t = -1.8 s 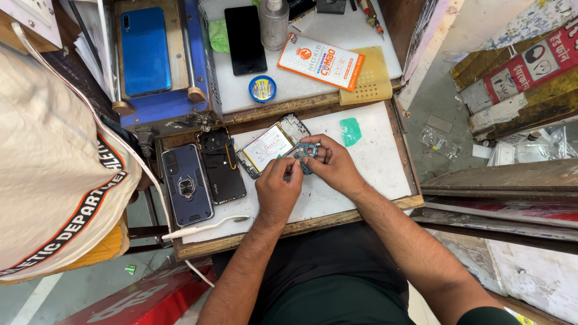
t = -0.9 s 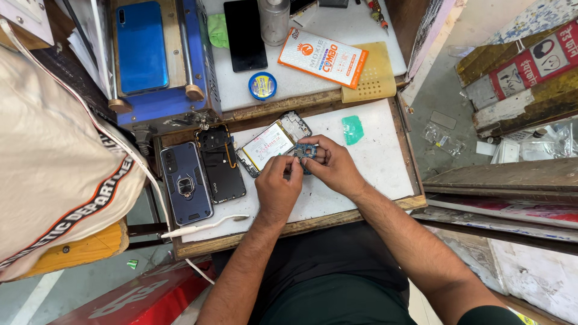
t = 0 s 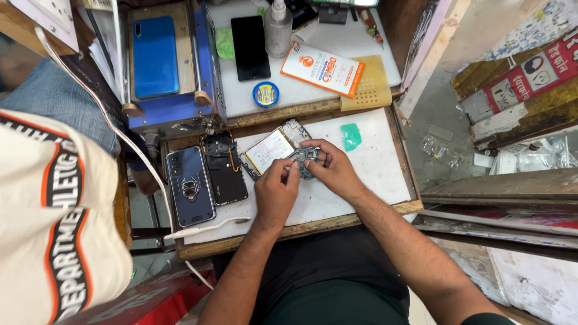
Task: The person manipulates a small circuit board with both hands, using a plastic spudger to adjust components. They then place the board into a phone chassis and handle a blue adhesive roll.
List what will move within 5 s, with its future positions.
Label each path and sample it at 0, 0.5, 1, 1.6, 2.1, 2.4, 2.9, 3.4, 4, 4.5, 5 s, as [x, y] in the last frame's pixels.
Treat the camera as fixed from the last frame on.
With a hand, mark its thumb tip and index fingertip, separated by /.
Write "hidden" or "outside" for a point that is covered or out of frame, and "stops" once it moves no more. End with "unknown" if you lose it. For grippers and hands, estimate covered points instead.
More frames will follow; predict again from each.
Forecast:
small blue circuit board: [306, 160] [309, 164] [308, 164] [306, 169] [306, 170] [318, 167] [332, 161] [318, 164] [322, 161] stops
white toothbrush: [207, 228] [207, 228] [207, 228] [207, 228] [207, 228] [207, 228] [208, 228] [285, 176] [289, 168] [311, 165] [312, 168]
left hand: [293, 165]/[288, 165] [188, 129]/[181, 135] [307, 181]/[296, 158] [311, 189]/[294, 152] [316, 190]/[296, 155] [313, 194]/[292, 158] [239, 222]/[238, 211] [284, 185]/[282, 165] [284, 193]/[281, 166] [298, 199]/[308, 168] [298, 202]/[307, 172]
right hand: [306, 163]/[301, 147] [305, 158]/[302, 149] [307, 160]/[303, 146] [304, 165]/[299, 150] [305, 164]/[297, 145] [320, 147]/[299, 145] [336, 137]/[328, 143] [327, 139]/[311, 143] [332, 138]/[315, 135] [331, 137]/[309, 129] [331, 137]/[311, 126]

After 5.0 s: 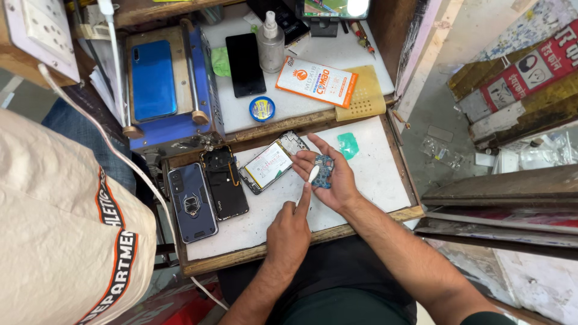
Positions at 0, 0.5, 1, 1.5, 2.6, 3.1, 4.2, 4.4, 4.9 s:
small blue circuit board: [322, 171] [321, 173] [320, 166] [316, 170] [318, 171] [319, 174] [313, 177] stops
white toothbrush: [311, 180] [310, 172] [293, 192] [286, 188] [295, 187] [306, 181] [278, 138] [244, 82] [263, 27]
left hand: [300, 212]/[307, 182] [300, 208]/[307, 178] [293, 211]/[289, 187] [289, 210]/[286, 193] [294, 209]/[292, 183] [306, 205]/[303, 180] [269, 163]/[275, 146] [244, 94]/[242, 89] [280, 27]/[263, 32]
right hand: [329, 146]/[309, 135] [326, 148]/[306, 137] [326, 142]/[308, 134] [321, 142]/[300, 140] [325, 143]/[301, 141] [330, 144]/[301, 150] [316, 152]/[297, 159] [315, 149]/[295, 156] [312, 145]/[291, 153]

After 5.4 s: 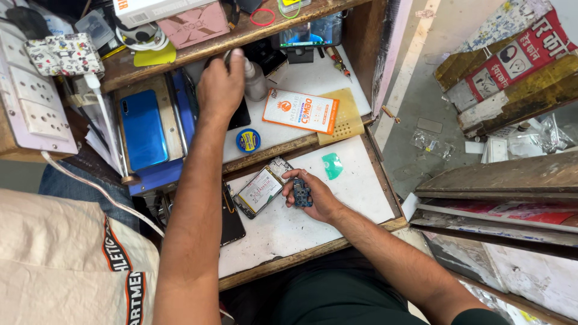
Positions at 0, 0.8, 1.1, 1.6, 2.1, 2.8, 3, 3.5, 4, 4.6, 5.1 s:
small blue circuit board: [302, 193] [301, 192] [300, 193] [300, 194] [303, 191] [313, 186] [316, 189] [319, 194] [320, 189] [317, 198] [318, 194]
white toothbrush: [226, 61] [242, 65] [228, 64] [221, 99] [247, 67] [300, 200] [308, 190] [311, 185] [309, 189] [311, 187] [311, 183]
left hand: [240, 43]/[231, 60] [249, 62]/[240, 62] [245, 62]/[224, 64] [249, 68]/[242, 61] [251, 68]/[248, 56] [296, 223]/[296, 197] [301, 219]/[306, 192] [304, 221]/[309, 192] [302, 225]/[308, 193] [310, 222]/[310, 193] [311, 218]/[311, 189]
right hand: [300, 163]/[279, 172] [299, 164]/[279, 173] [298, 164]/[278, 174] [299, 165]/[279, 174] [302, 165]/[284, 171] [317, 164]/[300, 163] [319, 167]/[301, 165] [322, 170]/[299, 164] [325, 165]/[302, 159] [321, 171]/[299, 164] [325, 169]/[303, 162]

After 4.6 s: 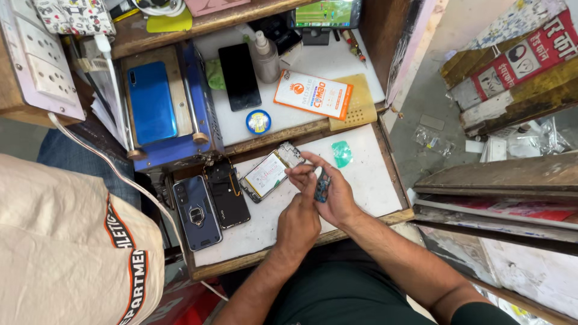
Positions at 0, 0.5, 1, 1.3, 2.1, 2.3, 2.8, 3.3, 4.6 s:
small blue circuit board: [322, 186] [324, 182] [330, 184] [343, 179] [339, 180] [328, 197] [333, 198] [326, 197] [296, 191]
white toothbrush: [317, 174] [316, 170] [322, 172] [325, 170] [371, 62] stops
open phone chassis with white battery: [270, 172] [270, 172] [270, 172] [270, 172] [270, 172] [270, 172] [286, 178] [286, 180] [297, 194]
left hand: [314, 210]/[315, 180] [315, 206]/[317, 177] [319, 206]/[324, 177] [320, 195]/[321, 166] [300, 176]/[299, 164] [282, 208]/[279, 193] [295, 193]/[273, 176] [311, 211]/[292, 189] [295, 206]/[281, 186]
right hand: [328, 159]/[305, 151] [332, 157]/[309, 149] [335, 159]/[313, 152] [352, 159]/[334, 150] [346, 160]/[329, 152] [327, 171]/[310, 170] [331, 188]/[328, 169] [331, 191]/[320, 163] [317, 200]/[313, 180]

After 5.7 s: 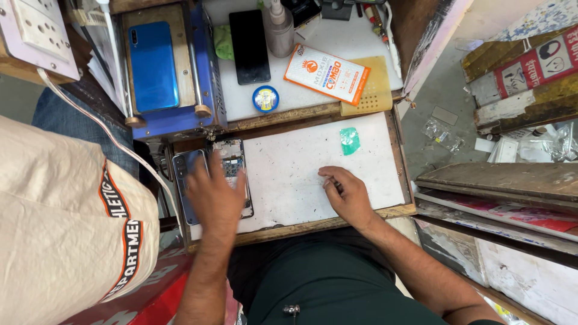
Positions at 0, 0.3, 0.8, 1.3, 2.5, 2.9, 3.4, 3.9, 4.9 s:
blue-backed smartphone: [154, 67] [154, 64] [140, 49] [288, 157] [304, 172] stops
round blue spool with yellow label: [265, 98] [265, 98] [265, 98] [265, 98] [265, 98] [282, 112] [257, 218] [294, 217] [283, 214]
left hand: [238, 171]/[212, 150] [178, 94]/[146, 81] [157, 86]/[133, 67] [268, 174]/[269, 163] [292, 149]/[279, 122] [283, 121]/[275, 111] [256, 216]/[262, 199] [280, 216]/[294, 207] [278, 217]/[285, 185]
right hand: [327, 183]/[321, 171] [327, 184]/[320, 174] [324, 185]/[317, 177] [325, 180]/[320, 158] [366, 176]/[361, 162] [341, 183]/[343, 160] [326, 209]/[323, 220] [300, 235]/[293, 179] [323, 201]/[315, 191]

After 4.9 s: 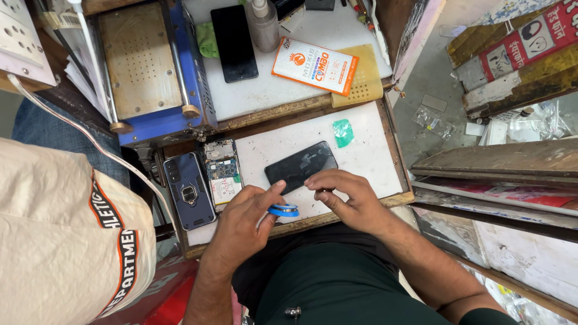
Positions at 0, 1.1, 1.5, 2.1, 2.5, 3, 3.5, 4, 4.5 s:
round blue spool with yellow label: [283, 209] [255, 189] [264, 199] [295, 205] [298, 205] [284, 206] [259, 199] [290, 207] [292, 209]
left hand: [277, 214]/[282, 181] [253, 195]/[234, 169] [264, 203]/[251, 180] [287, 209]/[293, 182] [294, 210]/[299, 175] [289, 211]/[289, 174] [265, 202]/[262, 169] [283, 211]/[295, 181] [284, 216]/[295, 184]
right hand: [321, 195]/[313, 185] [297, 194]/[290, 182] [408, 138]/[409, 137] [317, 207]/[312, 190] [311, 201]/[313, 194] [369, 165]/[363, 171] [467, 135]/[475, 117] [318, 209]/[315, 188] [329, 196]/[329, 197]

